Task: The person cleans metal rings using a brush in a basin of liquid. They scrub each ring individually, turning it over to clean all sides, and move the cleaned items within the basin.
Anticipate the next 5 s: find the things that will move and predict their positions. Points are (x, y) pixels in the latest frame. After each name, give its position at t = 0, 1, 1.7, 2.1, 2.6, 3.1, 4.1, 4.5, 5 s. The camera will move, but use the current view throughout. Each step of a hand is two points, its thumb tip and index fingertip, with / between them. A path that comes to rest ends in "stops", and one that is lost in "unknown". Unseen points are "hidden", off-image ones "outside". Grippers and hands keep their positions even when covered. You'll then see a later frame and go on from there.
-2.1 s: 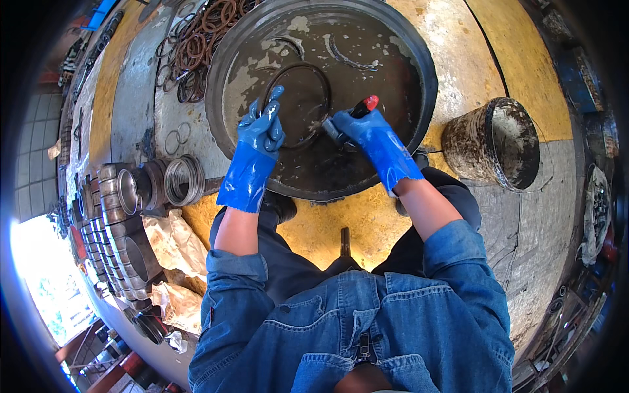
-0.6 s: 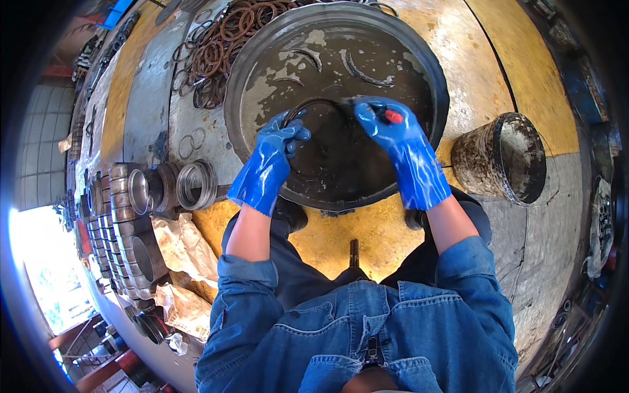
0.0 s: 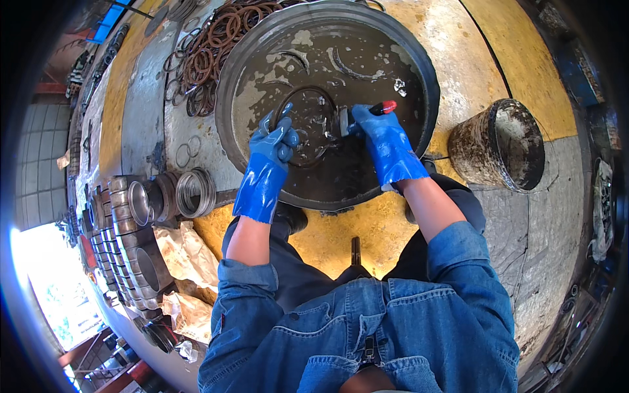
brush with red-tipped black handle: (360, 116) (340, 142) (337, 123) (346, 115) (327, 153) (340, 126) (339, 136) (373, 113) (323, 160)
dark metal ring: (305, 126) (293, 120) (301, 125) (303, 131) (293, 121) (312, 127) (314, 125) (341, 145) (307, 140)
left hand: (284, 122)/(285, 113) (276, 119)/(275, 106) (283, 121)/(286, 109) (281, 123)/(287, 113) (269, 119)/(275, 106) (297, 124)/(299, 114) (300, 126)/(303, 115) (324, 146)/(337, 127) (303, 132)/(302, 127)
right hand: (353, 115)/(350, 121) (332, 139)/(330, 147) (339, 129)/(333, 118) (342, 118)/(336, 109) (324, 148)/(318, 149) (340, 126)/(331, 109) (336, 139)/(339, 130) (364, 114)/(367, 113) (324, 163)/(328, 160)

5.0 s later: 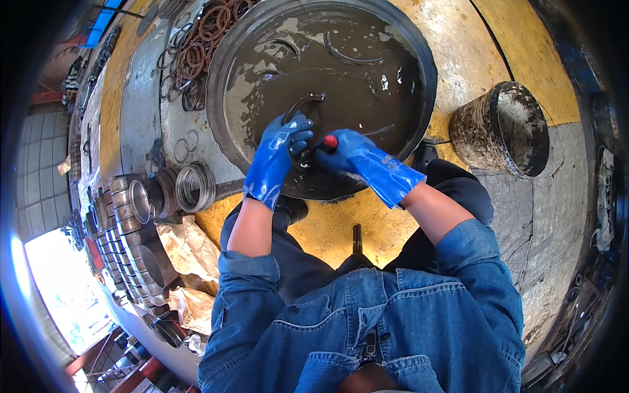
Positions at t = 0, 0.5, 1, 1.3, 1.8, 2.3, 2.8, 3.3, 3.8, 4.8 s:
brush with red-tipped black handle: (322, 146) (348, 90) (329, 103) (345, 103) (364, 85) (406, 78) (398, 70) (399, 66) (396, 63) (415, 60)
dark metal ring: (306, 126) (307, 116) (292, 111) (302, 102) (279, 90) (334, 88) (335, 96) (327, 100) (328, 140) hidden
left hand: (301, 118)/(301, 113) (299, 115)/(303, 109) (273, 107)/(279, 96) (284, 105)/(289, 93) (246, 95)/(256, 81) (296, 92)/(307, 86) (310, 121)/(316, 117) (298, 125)/(308, 120) (305, 149)/(311, 149) (308, 144)/(296, 120)
right hand: (323, 149)/(328, 146) (338, 90)/(335, 87) (329, 99)/(327, 94) (333, 105)/(335, 106) (361, 82)/(356, 81) (388, 72)/(388, 72) (379, 64)/(380, 61) (382, 61)/(376, 67) (386, 54)/(379, 57) (411, 51)/(402, 52)

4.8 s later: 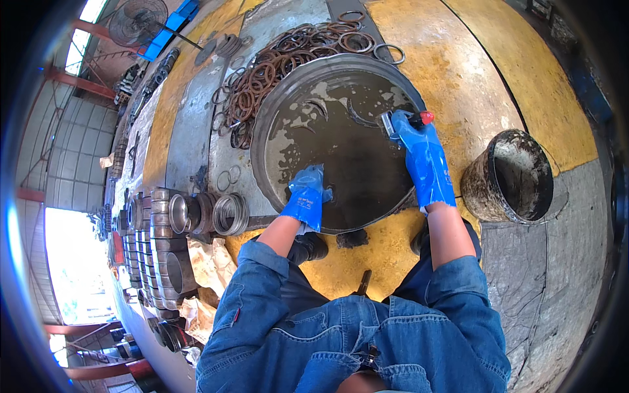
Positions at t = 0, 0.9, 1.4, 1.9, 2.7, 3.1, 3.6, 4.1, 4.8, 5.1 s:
brush with red-tipped black handle: (405, 122) (384, 125) (369, 143) (328, 166) (346, 156) (338, 207) (345, 182) (336, 173) (344, 184) (348, 181)
dark metal ring: hidden hidden (328, 162) (330, 173) (338, 182) (337, 179) (317, 153) (328, 174) (330, 160) (329, 157)
left hand: (329, 192)/(322, 170) (321, 195)/(320, 189) (311, 166)/(311, 168) (313, 176)/(316, 170) (323, 166)/(330, 172) (328, 174)/(329, 179) (299, 150)/(301, 154) (311, 157)/(312, 166) (318, 163)/(318, 161) (316, 159)/(315, 156)
right hand: (400, 115)/(397, 115) (394, 129)/(391, 133) (358, 142)/(360, 150) (321, 166)/(317, 157) (337, 154)/(336, 155) (333, 210)/(329, 205) (341, 174)/(337, 177) (335, 173)/(325, 161) (344, 172)/(339, 178) (337, 183)/(341, 184)

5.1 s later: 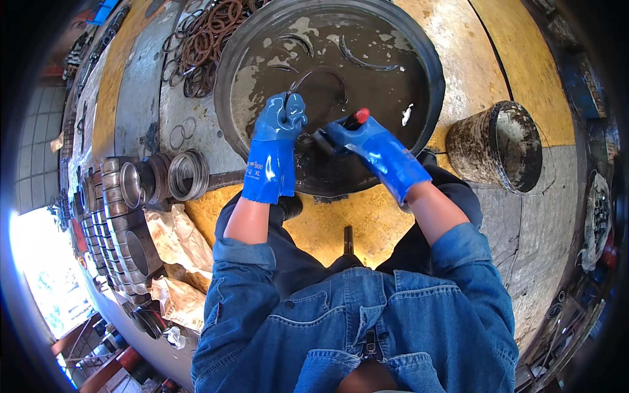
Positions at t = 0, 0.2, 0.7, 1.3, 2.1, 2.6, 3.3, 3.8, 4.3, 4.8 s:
brush with red-tipped black handle: (339, 131) (341, 125) (346, 104) (358, 98) (360, 111) (343, 126) (348, 101) (380, 104) (346, 113) (343, 115)
dark metal ring: (317, 101) (316, 108) (318, 109) (323, 123) (297, 90) (328, 117) (318, 113) (302, 92) (304, 99) (313, 107)
left hand: (301, 103)/(299, 99) (298, 100)/(297, 103) (303, 103)/(300, 102) (314, 127)/(309, 116) (253, 94)/(256, 93) (321, 119)/(319, 89) (311, 123)/(311, 107) (268, 91)/(275, 83) (288, 92)/(291, 87) (295, 94)/(302, 90)
right hand: (327, 133)/(328, 133) (342, 125)/(338, 112) (344, 111)/(339, 101) (342, 88)/(338, 88) (352, 92)/(343, 103) (349, 124)/(350, 117) (332, 95)/(332, 94) (379, 89)/(376, 93) (332, 111)/(328, 115) (347, 114)/(338, 94)

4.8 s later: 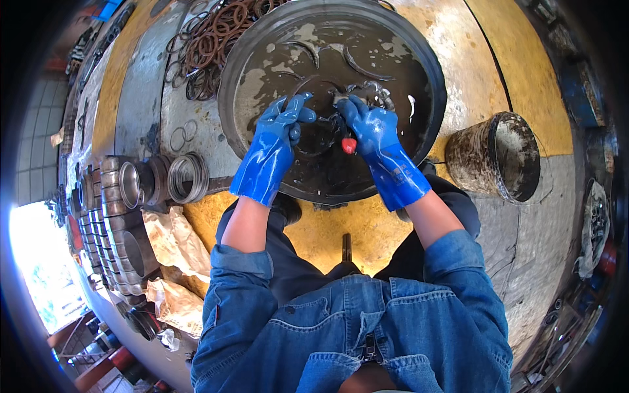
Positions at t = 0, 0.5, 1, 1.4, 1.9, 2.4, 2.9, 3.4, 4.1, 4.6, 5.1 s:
brush with red-tipped black handle: (345, 124) (346, 122) (343, 121) (340, 133) (349, 129) (380, 116) (343, 132) (321, 154) (355, 102) (346, 102) (358, 119)
dark metal ring: (316, 115) (319, 115) (320, 118) (315, 108) (325, 116) (344, 138) (310, 145) (307, 146) (318, 127) (300, 122) (311, 112)
left hand: (299, 102)/(306, 98) (311, 104)/(314, 100) (311, 105)/(315, 104) (303, 102)/(308, 96) (318, 107)/(320, 105) (322, 138)/(338, 125) (303, 110)/(294, 112) (306, 137)/(296, 132) (298, 116)/(297, 111) (278, 111)/(279, 108) (293, 108)/(297, 95)
right hand: (349, 123)/(341, 103) (341, 127)/(342, 118) (345, 116)/(336, 96) (331, 131)/(330, 136) (345, 125)/(344, 114) (363, 116)/(372, 121) (330, 137)/(332, 141) (318, 157)/(319, 154) (335, 101)/(336, 96) (333, 105)/(328, 97) (350, 118)/(349, 125)

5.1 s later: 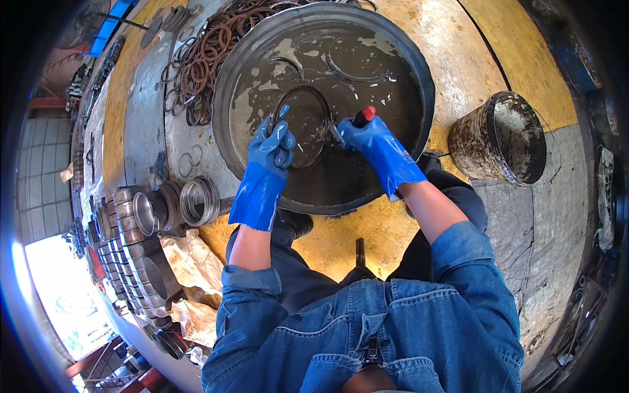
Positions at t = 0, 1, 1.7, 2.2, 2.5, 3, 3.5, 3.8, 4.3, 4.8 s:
brush with red-tipped black handle: (350, 125) (334, 146) (355, 120) (360, 118) (308, 145) (352, 125) (336, 107) (346, 127) (335, 117) (344, 137)
dark metal ring: (301, 127) (308, 125) (302, 118) (312, 141) (310, 143) (297, 133) (299, 133) (291, 124) (299, 131) (301, 122)
left hand: (282, 126)/(285, 112) (291, 125)/(292, 112) (280, 124)/(256, 103) (295, 132)/(295, 122) (288, 132)/(288, 124) (275, 128)/(275, 119) (281, 127)/(282, 117) (272, 123)/(273, 110) (283, 125)/(282, 114) (286, 122)/(287, 108)
right hand: (341, 126)/(342, 132) (326, 144)/(323, 150) (343, 125)/(349, 126) (355, 118)/(362, 117) (304, 149)/(293, 137) (349, 119)/(346, 129) (331, 111)/(324, 98) (337, 129)/(336, 130) (326, 124)/(316, 107) (338, 138)/(339, 140)

